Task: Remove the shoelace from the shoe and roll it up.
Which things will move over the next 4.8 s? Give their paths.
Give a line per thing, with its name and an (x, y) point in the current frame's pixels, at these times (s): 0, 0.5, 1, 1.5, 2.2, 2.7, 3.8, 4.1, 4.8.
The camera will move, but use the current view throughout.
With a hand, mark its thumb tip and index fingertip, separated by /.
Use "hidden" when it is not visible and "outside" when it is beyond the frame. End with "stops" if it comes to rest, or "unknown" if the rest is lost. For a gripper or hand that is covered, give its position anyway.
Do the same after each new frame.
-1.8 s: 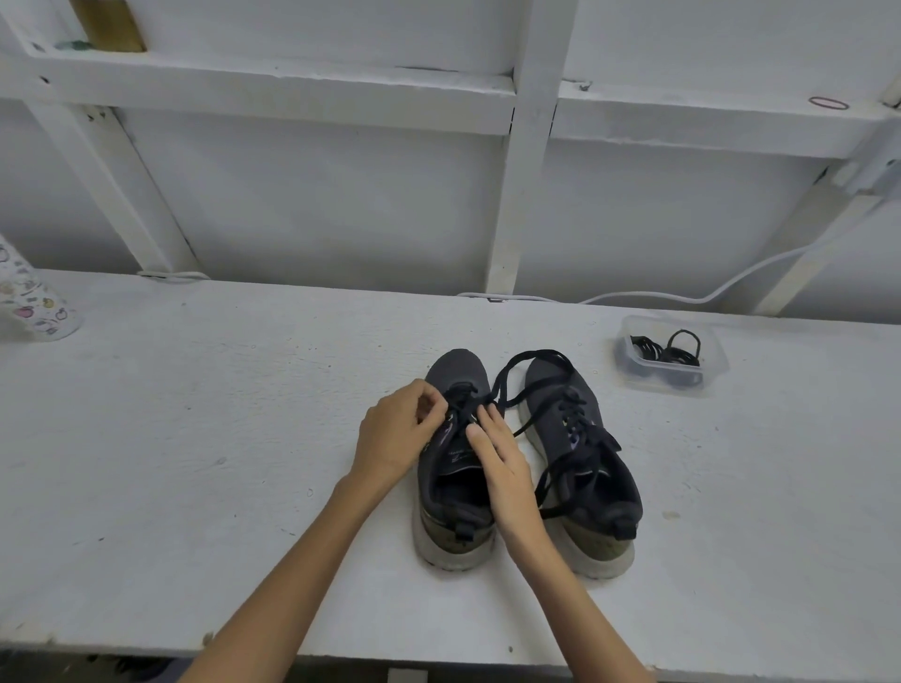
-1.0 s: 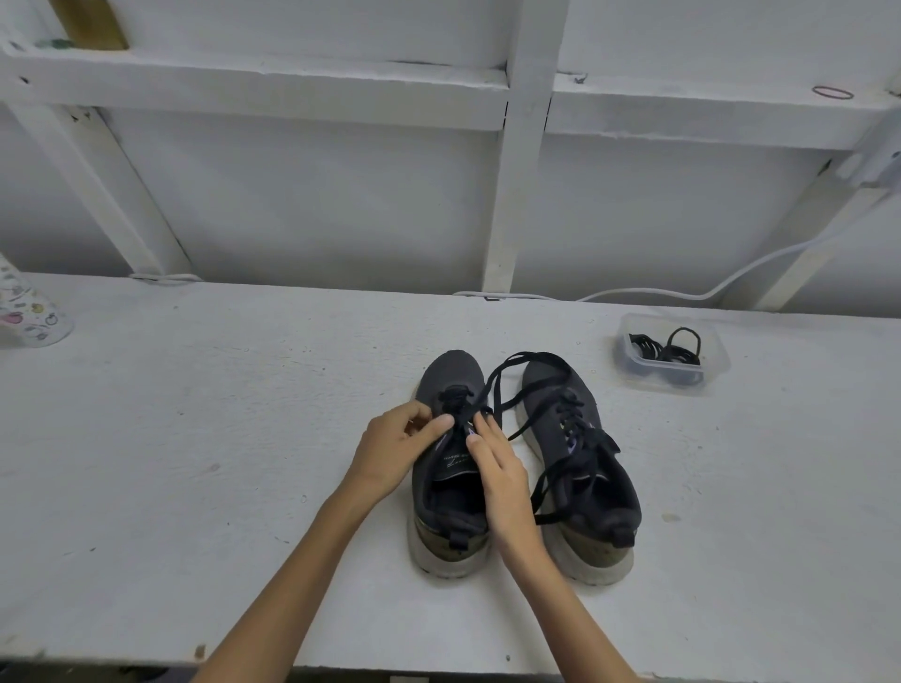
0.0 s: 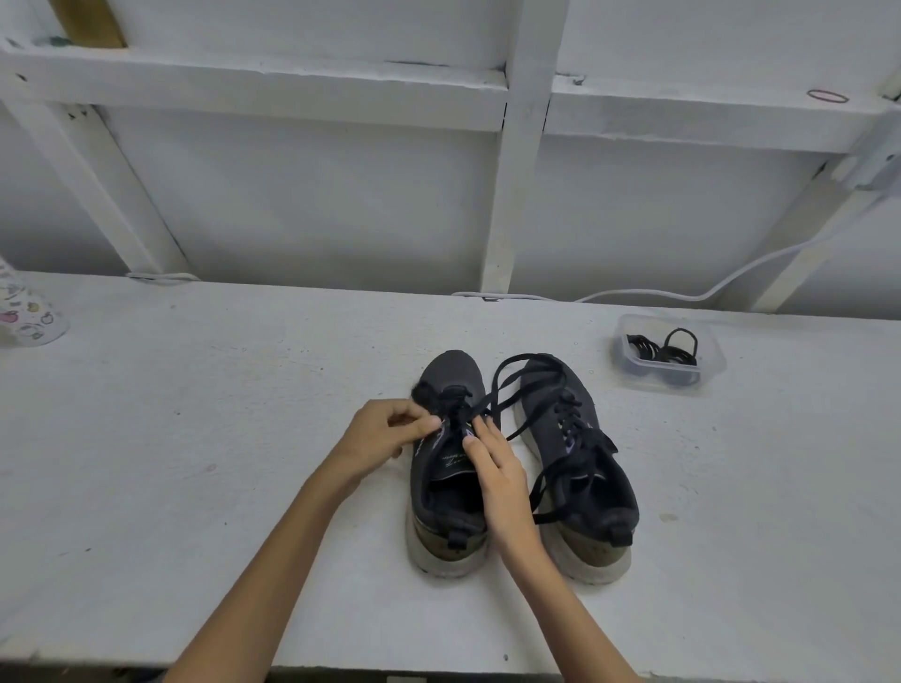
black shoelace: (474, 404) (466, 404) (453, 400) (445, 394) (448, 394) (436, 374) (452, 388) (460, 405) (479, 385)
left hand: (441, 419)/(437, 428) (440, 412)/(433, 433) (420, 381)/(414, 399) (391, 352)/(388, 371) (431, 395)/(430, 406) (412, 404)/(412, 426) (464, 439)/(440, 395) (461, 441)/(442, 397) (458, 450)/(443, 399)
right hand: (462, 437)/(467, 412) (461, 438)/(465, 413) (462, 439)/(468, 414) (462, 439)/(469, 414) (463, 437)/(471, 413) (466, 408)/(450, 384) (473, 384)/(475, 392) (464, 408)/(481, 421) (489, 381)/(493, 391)

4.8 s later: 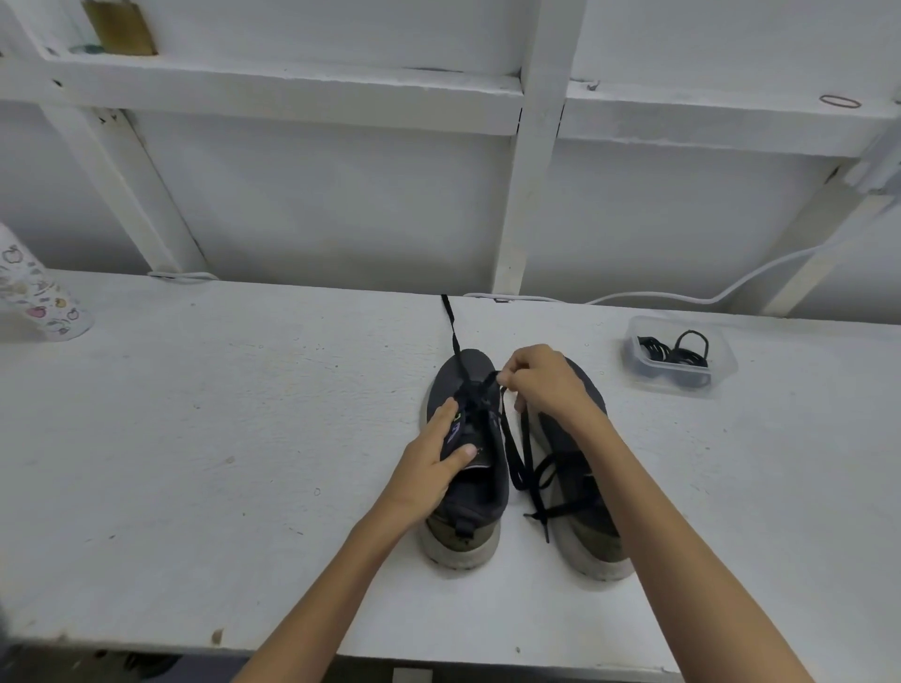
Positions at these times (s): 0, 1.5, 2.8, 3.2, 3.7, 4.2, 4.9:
black shoelace: (491, 383) (496, 386) (512, 378) (507, 381) stops
left hand: (471, 446)/(456, 396) (472, 445)/(453, 394) (471, 446)/(454, 395) (472, 446)/(455, 396) (473, 447)/(457, 394) (472, 447)/(455, 396) (455, 417)/(458, 411)
right hand: (501, 379)/(505, 389) (494, 369)/(507, 385) (527, 326)/(531, 344) (510, 350)/(520, 366) (494, 374)/(504, 383) (508, 356)/(515, 373) (478, 418)/(482, 401)

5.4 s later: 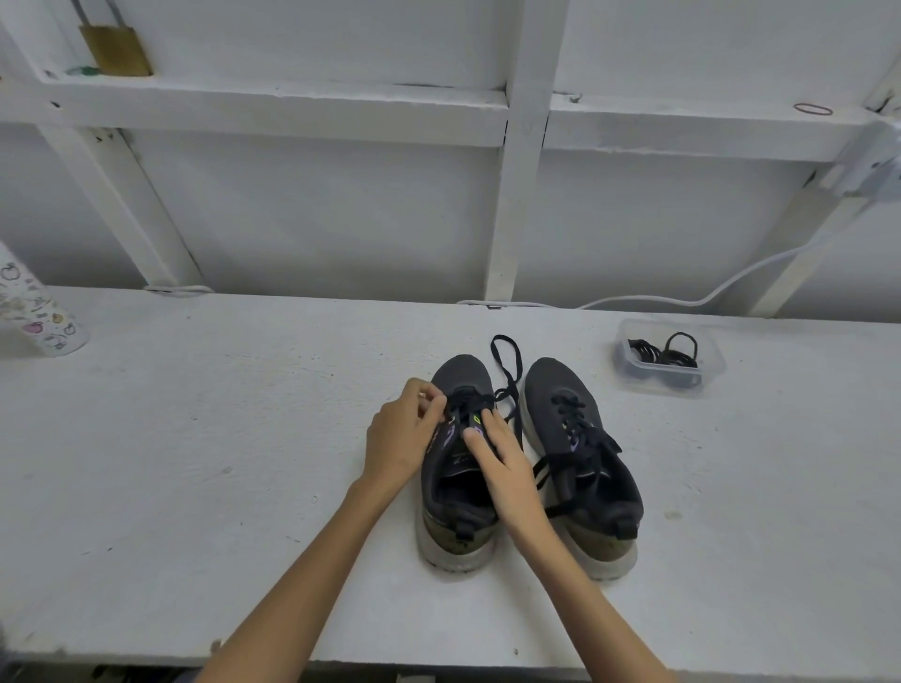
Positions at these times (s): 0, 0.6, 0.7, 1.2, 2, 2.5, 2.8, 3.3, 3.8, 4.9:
black shoelace: (501, 394) (501, 394) (499, 394) (492, 397) (467, 399) (469, 398) (472, 398) (468, 395) stops
left hand: (443, 393)/(438, 397) (447, 383)/(442, 400) (455, 400)/(448, 413) (451, 401)/(446, 413) (403, 347)/(406, 364) (398, 348)/(400, 358) (458, 398)/(445, 411) (433, 366)/(435, 397) (427, 355)/(417, 383) (444, 400)/(436, 423)

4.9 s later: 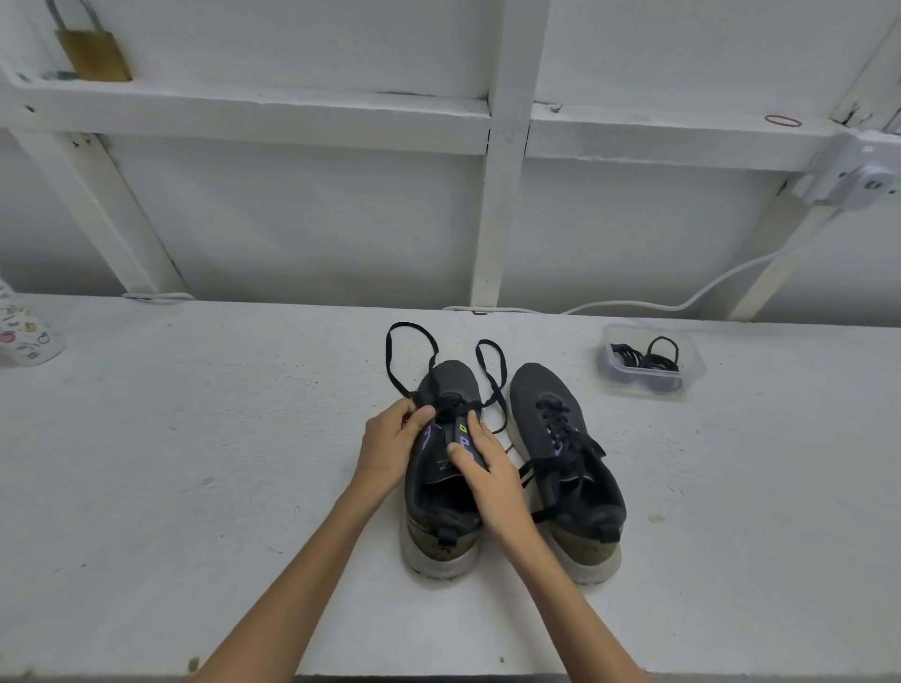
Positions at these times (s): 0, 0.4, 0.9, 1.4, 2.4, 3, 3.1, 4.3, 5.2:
black shoelace: (448, 397) (443, 388) (441, 390) (439, 382) (459, 387) (464, 393) (467, 388) (471, 381) (486, 368)
left hand: (429, 406)/(421, 430) (407, 400)/(404, 431) (467, 436)/(434, 399) stops
right hand: (450, 443)/(469, 407) (471, 418)/(469, 404) (465, 403)/(468, 406) (462, 387)/(473, 396) (460, 383)/(476, 394) (465, 404)/(486, 406) (470, 380)/(491, 388) (451, 399)/(483, 405) (492, 313)/(500, 332)

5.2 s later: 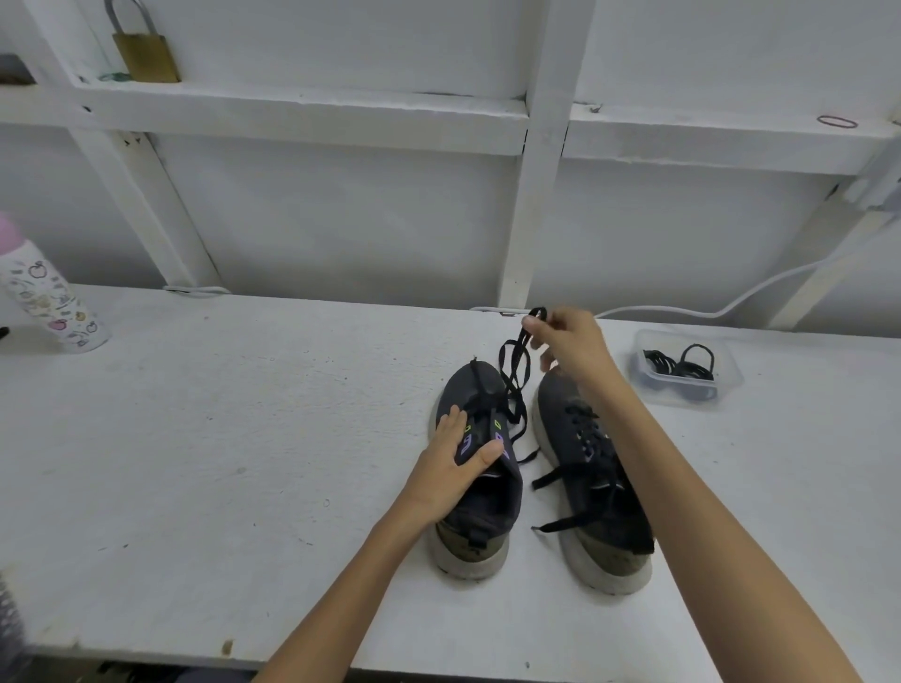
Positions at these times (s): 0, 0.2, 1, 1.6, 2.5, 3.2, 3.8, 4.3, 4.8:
left hand: (500, 441)/(465, 402) (500, 440)/(465, 401) (501, 441)/(465, 401) (501, 440)/(465, 402) (501, 442)/(465, 401) (502, 441)/(465, 401) (463, 412)/(469, 415) (462, 384)/(452, 391) (463, 407)/(457, 411)
right hand: (525, 315)/(532, 335) (479, 408)/(513, 410) (510, 349)/(525, 360) (504, 387)/(518, 390) (507, 414)/(518, 400) (499, 408)/(500, 400) (499, 409)/(502, 402) (482, 429)/(500, 401) (483, 434)/(501, 404)

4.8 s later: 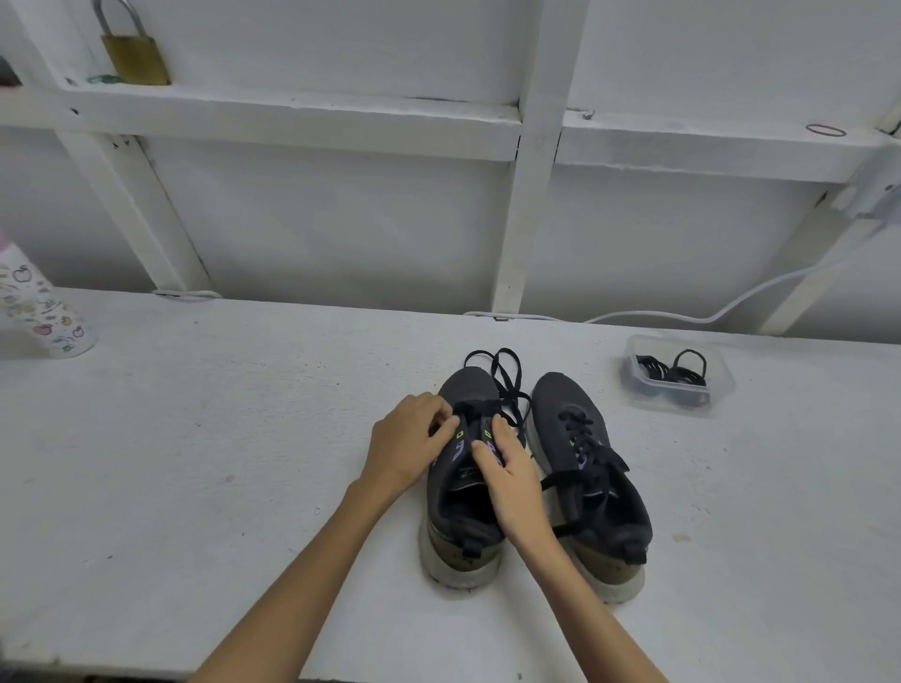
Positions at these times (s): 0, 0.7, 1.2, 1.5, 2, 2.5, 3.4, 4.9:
black shoelace: (504, 393) (504, 393) (500, 393) (487, 395) (472, 394) (462, 385) (464, 382) (450, 359)
left hand: (455, 414)/(449, 418) (448, 394)/(441, 406) (458, 403)/(445, 418) (437, 358)/(436, 381) (416, 332)/(414, 346) (407, 328)/(403, 342) (460, 412)/(445, 419) (489, 425)/(456, 395)
right hand: (476, 440)/(493, 410) (480, 456)/(483, 441) (468, 444)/(475, 421) (468, 447)/(479, 429) (470, 449)/(486, 411) (465, 450)/(474, 430) (470, 450)/(471, 443) (490, 401)/(487, 404)

